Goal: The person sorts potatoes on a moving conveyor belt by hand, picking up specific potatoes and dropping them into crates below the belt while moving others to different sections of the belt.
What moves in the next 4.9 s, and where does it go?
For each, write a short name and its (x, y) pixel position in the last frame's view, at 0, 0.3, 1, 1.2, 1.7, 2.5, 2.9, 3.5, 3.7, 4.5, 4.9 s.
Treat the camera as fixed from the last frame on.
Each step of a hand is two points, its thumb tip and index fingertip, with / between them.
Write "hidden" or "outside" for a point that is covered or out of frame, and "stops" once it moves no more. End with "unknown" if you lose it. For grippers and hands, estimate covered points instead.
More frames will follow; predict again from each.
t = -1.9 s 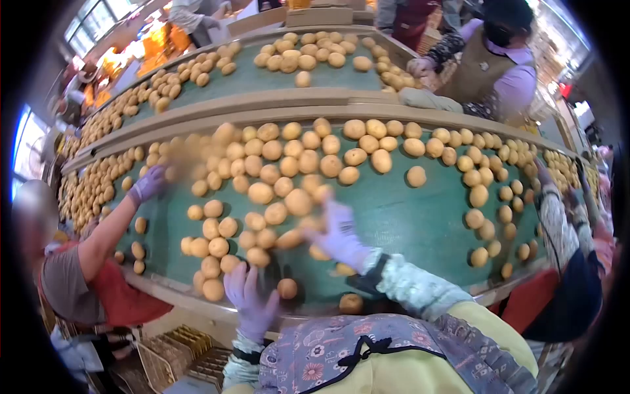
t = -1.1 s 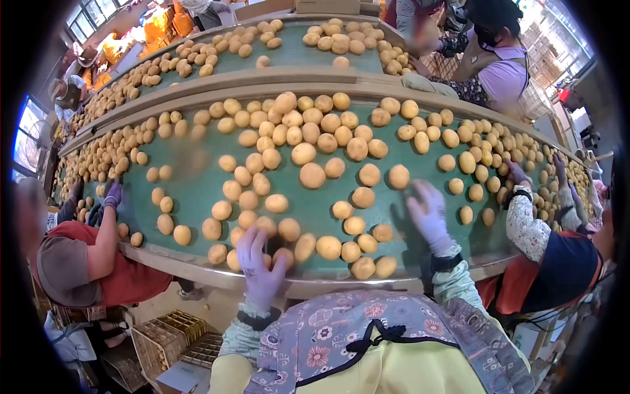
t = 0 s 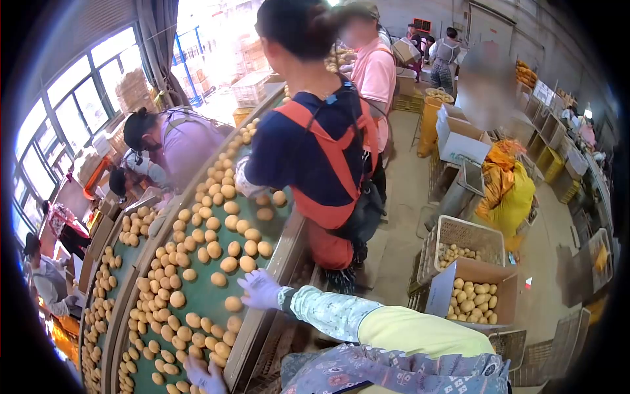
left hand: (212, 361)/(191, 352) (226, 348)/(203, 332) outside outside outside unknown
right hand: (242, 297)/(243, 280) (222, 308)/(224, 279) (151, 362)/(144, 341) outside/(143, 387) (140, 336)/(138, 321) outside unknown

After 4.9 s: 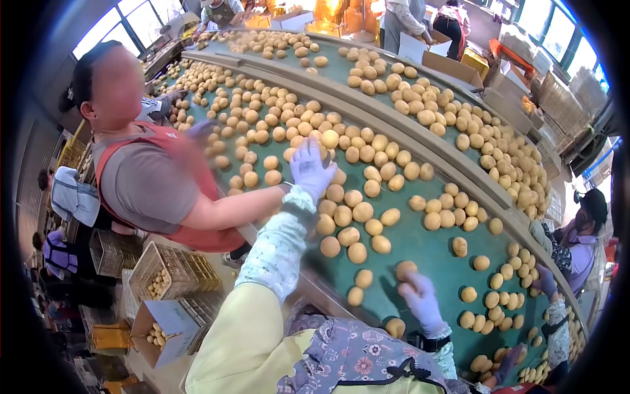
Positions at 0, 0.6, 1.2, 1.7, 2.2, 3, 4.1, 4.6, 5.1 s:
left hand: (336, 162)/(314, 133) (308, 238)/(317, 219) (272, 223)/(272, 200) (272, 209)/(275, 208) (234, 178)/(237, 159) (241, 188)/(259, 172) (206, 160)/(213, 151) (191, 137)/(194, 128) (188, 119)/(191, 110)
right hand: (399, 292)/(403, 273) (332, 248)/(350, 226) (360, 157)/(374, 148) (334, 201)/(344, 186) (311, 192)/(340, 188) (359, 152)/(375, 149) (223, 131)/(230, 121) (242, 118)/(257, 109) (194, 123)/(198, 113)

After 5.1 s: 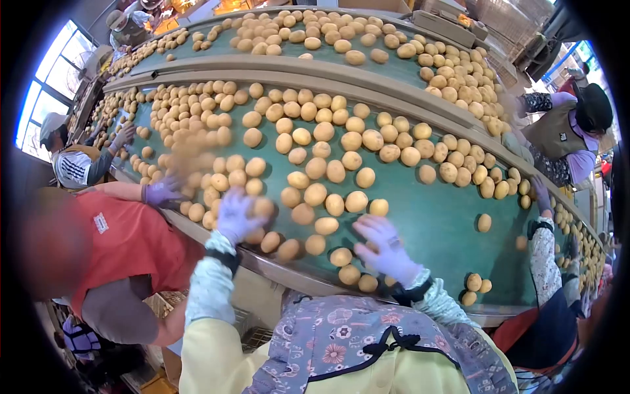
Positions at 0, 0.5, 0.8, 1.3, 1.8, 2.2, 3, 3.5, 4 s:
left hand: (264, 216)/(255, 195) (319, 248)/(329, 214) (275, 249)/(275, 223) (190, 233)/(202, 222) (137, 249)/(139, 249) (190, 212)/(191, 193) (163, 175)/(165, 171) (140, 193)/(140, 180) (129, 184)/(125, 168)
right hand: (357, 249)/(355, 226) (359, 207)/(369, 183) (308, 160)/(306, 146) (205, 244)/(194, 214) (210, 240)/(203, 212) (299, 181)/(307, 165) (189, 140)/(204, 119) (219, 113)/(224, 92) (189, 146)/(200, 130)

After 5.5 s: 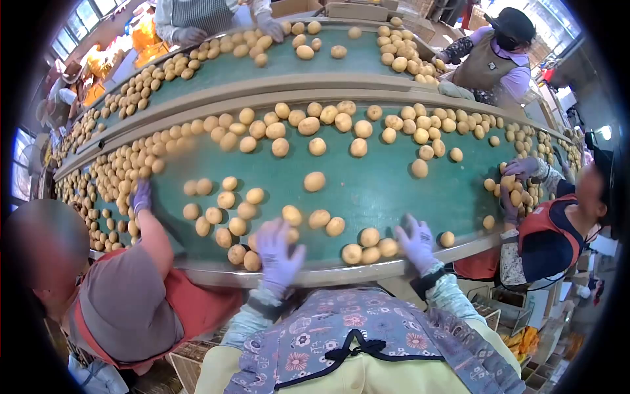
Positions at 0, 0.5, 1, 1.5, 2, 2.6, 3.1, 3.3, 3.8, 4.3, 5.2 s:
left hand: (303, 246)/(289, 221) (314, 259)/(309, 234) (213, 249)/(199, 237) (259, 292)/(256, 292) (227, 300)/(223, 301) (166, 293)/(167, 290) (163, 254)/(162, 243) (131, 237)/(129, 227) (154, 253)/(156, 237) (129, 257)/(127, 245) (94, 234)/(94, 232)
right hand: (397, 227)/(410, 213) (407, 155)/(420, 143) (288, 180)/(298, 153) (225, 294)/(204, 270) (197, 295)/(180, 272) (166, 243)/(158, 230) (186, 205)/(194, 187) (143, 221)/(140, 201) (153, 212)/(150, 191) (126, 196)/(138, 179) (120, 211)/(117, 194)

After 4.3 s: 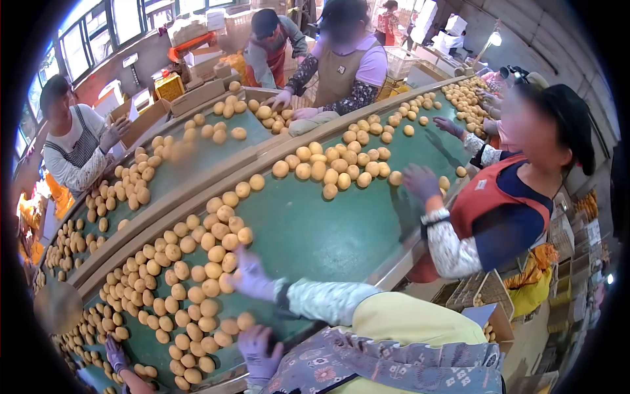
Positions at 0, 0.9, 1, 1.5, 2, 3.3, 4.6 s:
left hand: (280, 343)/(269, 329) (163, 370)/(160, 367) (148, 376)/(143, 372) (179, 381)/(157, 363) (162, 378)/(160, 377) (139, 388)/(128, 376) outside/(104, 392)
right hand: (224, 275)/(232, 246) (224, 299)/(211, 277) (245, 264)/(248, 239) (147, 330)/(145, 316) (170, 352)/(154, 339) (132, 373)/(120, 361) (91, 316)/(89, 306)

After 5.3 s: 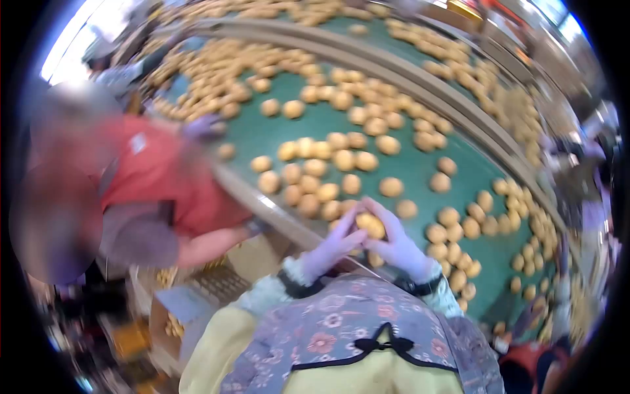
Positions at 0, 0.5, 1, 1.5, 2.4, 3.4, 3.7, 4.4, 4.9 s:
oval yellow potato: (370, 226) (243, 253) hidden hidden hidden hidden hidden hidden hidden
small yellow potato: hidden hidden hidden hidden hidden hidden hidden (170, 105) (156, 96)
left hand: (364, 228)/(370, 210) (232, 240)/(240, 242) (122, 259)/(126, 255) (266, 197)/(272, 176) (215, 129)/(212, 111) (193, 117)/(192, 102) (191, 125)/(198, 107) (172, 106)/(177, 99) (158, 97)/(158, 89)
right hand: (364, 242)/(369, 199) (304, 239)/(291, 210) (282, 219)/(274, 189) (339, 177)/(343, 164) (314, 87)/(331, 74) (239, 81)/(247, 68) (226, 104)/(238, 92) (246, 91)/(255, 80) (226, 56)/(233, 49)

